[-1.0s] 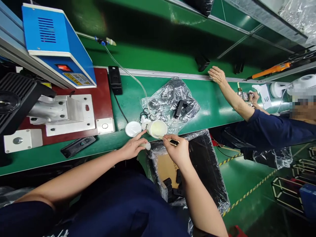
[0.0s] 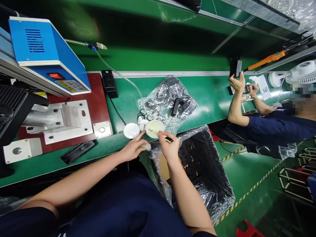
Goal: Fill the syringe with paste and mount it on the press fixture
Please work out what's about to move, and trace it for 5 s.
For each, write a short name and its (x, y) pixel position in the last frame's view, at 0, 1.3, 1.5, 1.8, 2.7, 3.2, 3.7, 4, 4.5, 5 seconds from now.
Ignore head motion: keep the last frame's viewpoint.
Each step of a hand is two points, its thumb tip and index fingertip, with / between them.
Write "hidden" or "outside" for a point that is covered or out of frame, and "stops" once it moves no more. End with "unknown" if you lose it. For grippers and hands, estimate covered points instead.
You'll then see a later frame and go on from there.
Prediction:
cream-handled metal spatula: (162, 135) (205, 171) (204, 171) (204, 170) (181, 154) (179, 156) (207, 175) (265, 210) (210, 169) (180, 159)
translucent syringe barrel: (147, 146) (162, 138) (161, 138) (163, 140) (161, 140) (162, 139) (163, 138) (163, 133) (164, 140) (162, 140)
left hand: (145, 148)/(147, 146) (162, 142)/(161, 137) (161, 143)/(160, 137) (157, 142)/(161, 139) (155, 141)/(159, 138) (156, 140)/(161, 137) (157, 138)/(162, 134) (158, 138)/(162, 133) (159, 141)/(164, 137) (157, 142)/(162, 138)
right hand: (159, 133)/(158, 133) (217, 178)/(217, 173) (213, 177)/(214, 174) (205, 171)/(202, 165) (185, 154)/(184, 152) (185, 157)/(181, 155) (209, 178)/(207, 176) unknown

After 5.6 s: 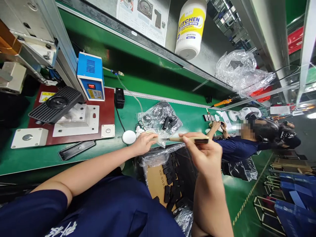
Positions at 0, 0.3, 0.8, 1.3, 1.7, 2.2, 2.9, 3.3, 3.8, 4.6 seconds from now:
cream-handled metal spatula: (182, 140) (191, 139) (198, 150) (177, 158) (175, 154) (174, 152) (166, 144) (164, 143) (167, 145) (185, 149)
translucent syringe barrel: (158, 140) (159, 138) (159, 135) (153, 139) (150, 139) (150, 138) (144, 137) (142, 135) (144, 135) (152, 136)
left hand: (153, 141)/(158, 138) (154, 141)/(158, 138) (160, 141)/(158, 139) (156, 146)/(154, 143) (155, 144)/(152, 142) (154, 142)/(152, 139) (145, 140)/(146, 137) (145, 137)/(144, 132) (146, 138)/(145, 133) (151, 141)/(151, 136)
right hand: (181, 137)/(179, 137) (190, 138)/(189, 138) (200, 151)/(204, 148) (177, 160)/(179, 156) (175, 157)/(177, 155) (174, 155)/(175, 151) (168, 145)/(167, 143) (167, 143)/(166, 142) (171, 144)/(170, 143) (190, 149)/(190, 148)

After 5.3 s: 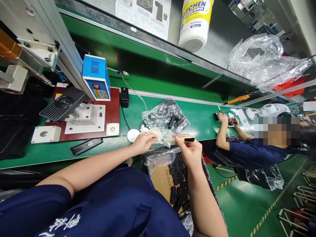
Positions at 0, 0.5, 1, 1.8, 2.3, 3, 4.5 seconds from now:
cream-handled metal spatula: (175, 140) (171, 137) (168, 134) (167, 131) (176, 130) (166, 130) (188, 135)
translucent syringe barrel: (157, 140) (157, 139) (158, 138) (158, 137) (158, 135) (157, 135) (159, 132)
left hand: (155, 142)/(157, 139) (155, 141)/(157, 138) (156, 140)/(158, 137) (155, 138)/(158, 135) (157, 137)/(159, 134) (156, 137)/(159, 134) (157, 133)/(158, 130)
right hand: (177, 138)/(176, 138) (174, 135)/(173, 136) (173, 133)/(173, 134) (171, 128)/(172, 130) (174, 126)/(175, 127) (169, 125)/(171, 127) (194, 133)/(197, 132)

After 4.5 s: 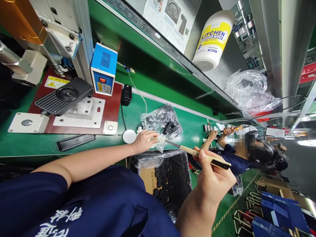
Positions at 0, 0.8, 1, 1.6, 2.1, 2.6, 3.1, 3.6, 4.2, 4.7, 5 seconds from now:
cream-handled metal spatula: (195, 153) (177, 141) (184, 145) (176, 144) (175, 143) (178, 146) (178, 146) (208, 166) (210, 173) (205, 173) (195, 160)
translucent syringe barrel: (159, 139) (158, 139) (158, 138) (159, 140) (159, 141) (160, 141) (161, 141) (164, 138) (168, 137) (167, 139) (166, 144)
left hand: (157, 140)/(158, 137) (157, 141)/(159, 138) (157, 141)/(159, 138) (158, 142)/(160, 139) (158, 142)/(160, 139) (159, 143)/(160, 140) (159, 143)/(160, 140) (159, 136)/(163, 137) (165, 133)/(169, 135) (164, 137)/(167, 137) (162, 142)/(166, 142)
right hand: (201, 152)/(203, 151) (183, 141)/(183, 142) (183, 142)/(182, 142) (183, 144)/(181, 145) (182, 144)/(181, 144) (183, 148)/(182, 148) (180, 147)/(179, 147) (213, 168)/(219, 168) (217, 175)/(221, 177) (209, 173)/(214, 173) (198, 162)/(198, 160)

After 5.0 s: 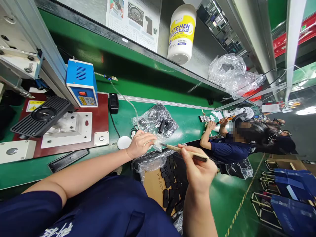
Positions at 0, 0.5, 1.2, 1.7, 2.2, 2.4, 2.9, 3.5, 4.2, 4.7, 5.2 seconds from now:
cream-handled metal spatula: (182, 151) (176, 142) (179, 141) (179, 141) (178, 141) (171, 141) (172, 141) (181, 150) (176, 158) (169, 161) (164, 158)
translucent syringe barrel: (157, 142) (156, 141) (154, 139) (152, 140) (151, 139) (151, 143) (147, 141) (153, 136) (153, 138) (150, 140) (143, 140)
left hand: (153, 141)/(157, 140) (154, 143)/(156, 140) (151, 141)/(155, 138) (151, 142)/(154, 139) (150, 142)/(152, 139) (149, 143)/(152, 139) (146, 142)/(149, 139) (154, 142)/(153, 138) (153, 143)/(152, 139) (150, 144)/(150, 140) (144, 145)/(144, 141)
right hand: (185, 152)/(185, 150) (178, 141)/(175, 142) (175, 137)/(174, 140) (175, 138)/(174, 139) (175, 138)/(175, 138) (174, 138)/(174, 138) (179, 139)/(179, 138) (184, 150)/(188, 148) (177, 164)/(179, 160) (170, 168)/(172, 164) (165, 165)/(166, 162)

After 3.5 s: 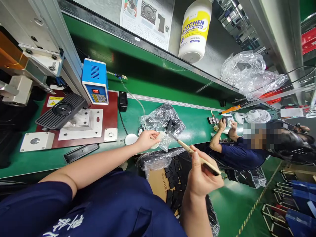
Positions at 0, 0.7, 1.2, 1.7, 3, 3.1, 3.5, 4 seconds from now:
cream-handled metal spatula: (191, 151) (184, 160) (177, 162) (171, 159) (176, 154) (179, 156) (162, 159) (164, 171)
translucent syringe barrel: (160, 136) (160, 137) (157, 139) (150, 139) (142, 145) (142, 145) (145, 161) (148, 160)
left hand: (161, 141)/(160, 137) (160, 143)/(159, 138) (157, 144)/(157, 139) (151, 144)/(151, 140) (147, 149)/(144, 144) (146, 149)/(143, 144) (143, 164)/(145, 162) (144, 162)/(148, 160)
right hand: (193, 152)/(198, 150) (185, 166)/(187, 161) (178, 169)/(179, 165) (171, 165)/(173, 162) (181, 153)/(180, 154) (183, 155)/(183, 155) (163, 163)/(161, 159) (169, 175)/(160, 172)

